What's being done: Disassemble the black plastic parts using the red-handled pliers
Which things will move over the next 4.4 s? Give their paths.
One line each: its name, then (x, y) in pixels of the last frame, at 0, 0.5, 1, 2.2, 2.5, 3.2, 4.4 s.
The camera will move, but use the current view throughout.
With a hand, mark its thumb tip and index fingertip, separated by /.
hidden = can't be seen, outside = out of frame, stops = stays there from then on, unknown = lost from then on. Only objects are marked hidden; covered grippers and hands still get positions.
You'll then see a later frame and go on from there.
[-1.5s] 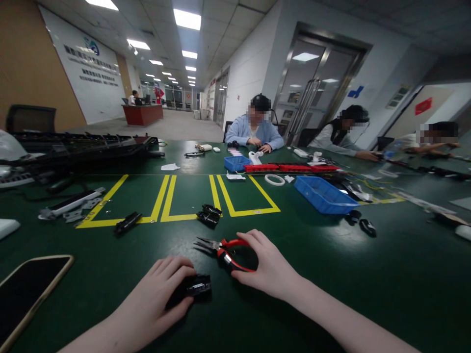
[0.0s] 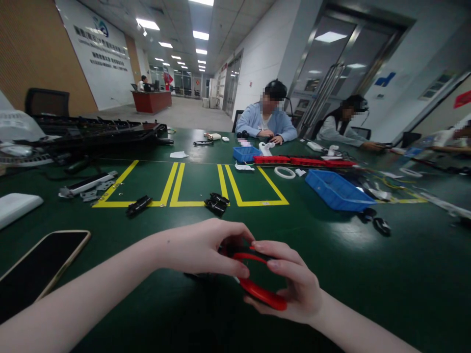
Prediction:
red-handled needle-nose pliers: (252, 272) (247, 269) (235, 266) (236, 276) (239, 275) (236, 269) (230, 260)
black plastic part: (199, 277) hidden hidden (216, 264) (215, 261) (211, 257) (210, 255)
left hand: (252, 271)/(256, 252) (252, 289)/(256, 257) (230, 287)/(252, 261) (237, 283)/(238, 277) (240, 284)/(241, 275) (237, 274)/(243, 264) (231, 283)/(242, 252)
right hand: (250, 296)/(266, 262) (247, 299)/(260, 251) (246, 299)/(259, 254) (244, 311)/(245, 271) (245, 311)/(248, 268) (245, 303)/(251, 259) (251, 300)/(259, 252)

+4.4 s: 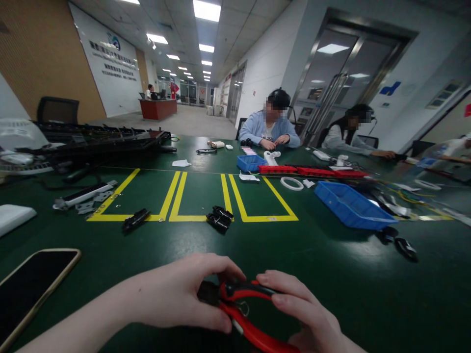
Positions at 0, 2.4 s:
black plastic part: (209, 294) (195, 301)
left hand: (235, 335)/(247, 286) (196, 319)/(202, 290)

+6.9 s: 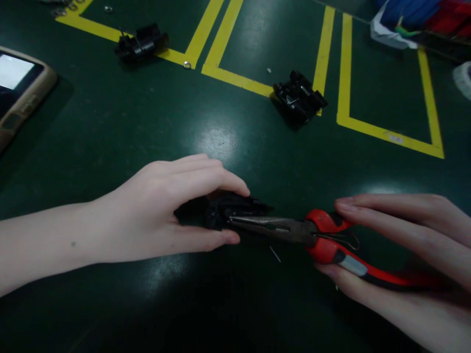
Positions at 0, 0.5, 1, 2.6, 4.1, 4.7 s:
red-handled needle-nose pliers: (320, 236) (347, 222) (347, 215) (381, 179) (298, 179) (295, 181)
black plastic part: (234, 210) (237, 207) (239, 201) (232, 195) (248, 197) (245, 194)
left hand: (230, 224)/(248, 201) (229, 218)/(245, 190) (231, 214)/(247, 184) (228, 206)/(234, 177) (253, 223)/(229, 189) (255, 220)/(230, 185)
right hand: (322, 255)/(327, 211) (332, 233)/(347, 195) (325, 224)/(350, 187) (364, 203)/(366, 143) (280, 166)/(287, 167) (282, 168)/(290, 172)

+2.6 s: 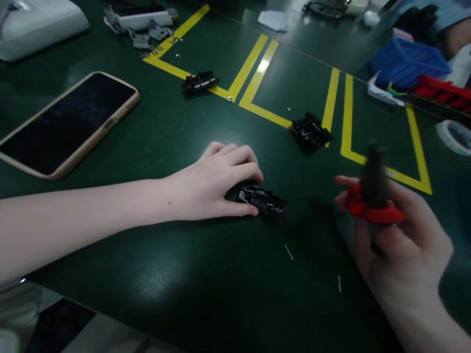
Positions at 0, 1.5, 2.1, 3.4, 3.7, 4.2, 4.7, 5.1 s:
red-handled needle-nose pliers: (375, 199) (310, 195) (308, 196) (305, 195) (309, 195) (319, 193) (319, 204) (305, 206)
black plastic part: (258, 200) (271, 203) (268, 201) (261, 207) (262, 211) (254, 208) (251, 214) (245, 218)
left hand: (254, 209)/(260, 186) (274, 225)/(255, 196) (275, 223)/(256, 192) (276, 235)/(251, 199) (272, 238)/(249, 196) (256, 247)/(237, 193) (253, 235)/(254, 201) (255, 247)/(239, 209)
right hand: (362, 215)/(364, 173) (295, 183)/(302, 184) (297, 185)/(304, 189) (294, 185)/(302, 189) (293, 184)/(303, 185) (297, 183)/(306, 178) (291, 194)/(302, 182) (284, 199)/(290, 187)

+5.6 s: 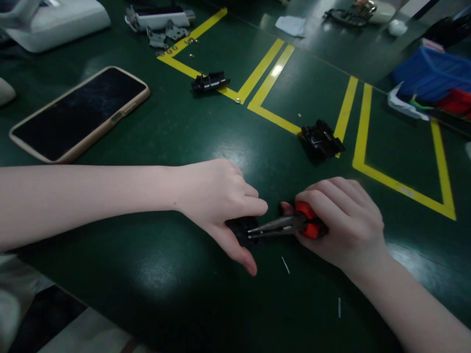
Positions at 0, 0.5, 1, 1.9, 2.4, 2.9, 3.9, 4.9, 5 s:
red-handled needle-nose pliers: (302, 223) (310, 218) (323, 202) (304, 208) (305, 211) (304, 215) (311, 210) (336, 201) (335, 200)
black plastic part: (244, 229) (252, 206) (271, 176) (264, 195) (264, 198) (261, 208) (263, 217) (269, 211) (268, 209)
left hand: (247, 272)/(233, 216) (259, 251)/(278, 194) (281, 210)/(303, 136) (279, 228)/(281, 176) (277, 231)/(282, 177) (273, 242)/(283, 188) (269, 236)/(280, 211) (269, 228)/(279, 201) (267, 225)/(277, 200)
right hand: (288, 204)/(295, 210) (299, 200)/(307, 208) (302, 194)/(317, 198) (292, 203)/(302, 205) (292, 203)/(301, 207) (292, 204)/(300, 209) (301, 203)/(310, 206) (305, 192)/(316, 196) (304, 193)/(315, 193)

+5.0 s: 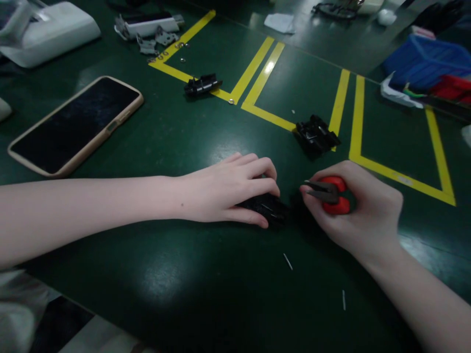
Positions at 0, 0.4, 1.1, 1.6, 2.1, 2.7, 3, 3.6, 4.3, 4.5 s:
red-handled needle-nose pliers: (333, 194) (336, 187) (322, 188) (323, 189) (323, 189) (342, 174) (344, 175) (432, 148) (448, 148) (431, 147)
left hand: (267, 223)/(276, 198) (285, 250)/(286, 248) (305, 291)/(287, 267) (281, 288)/(275, 267) (310, 273)/(280, 256) (305, 218)/(293, 228) (288, 208)/(281, 215) (356, 242)/(367, 253) (349, 231)/(336, 223) (300, 212)/(284, 211)
right hand: (302, 189)/(312, 189) (307, 183)/(315, 180) (305, 186)/(311, 181) (303, 187)/(313, 185) (304, 188)/(312, 184) (315, 175)/(333, 176) (312, 174)/(330, 175) (359, 148)/(372, 151) (377, 142)/(381, 149) (364, 144)/(371, 150)

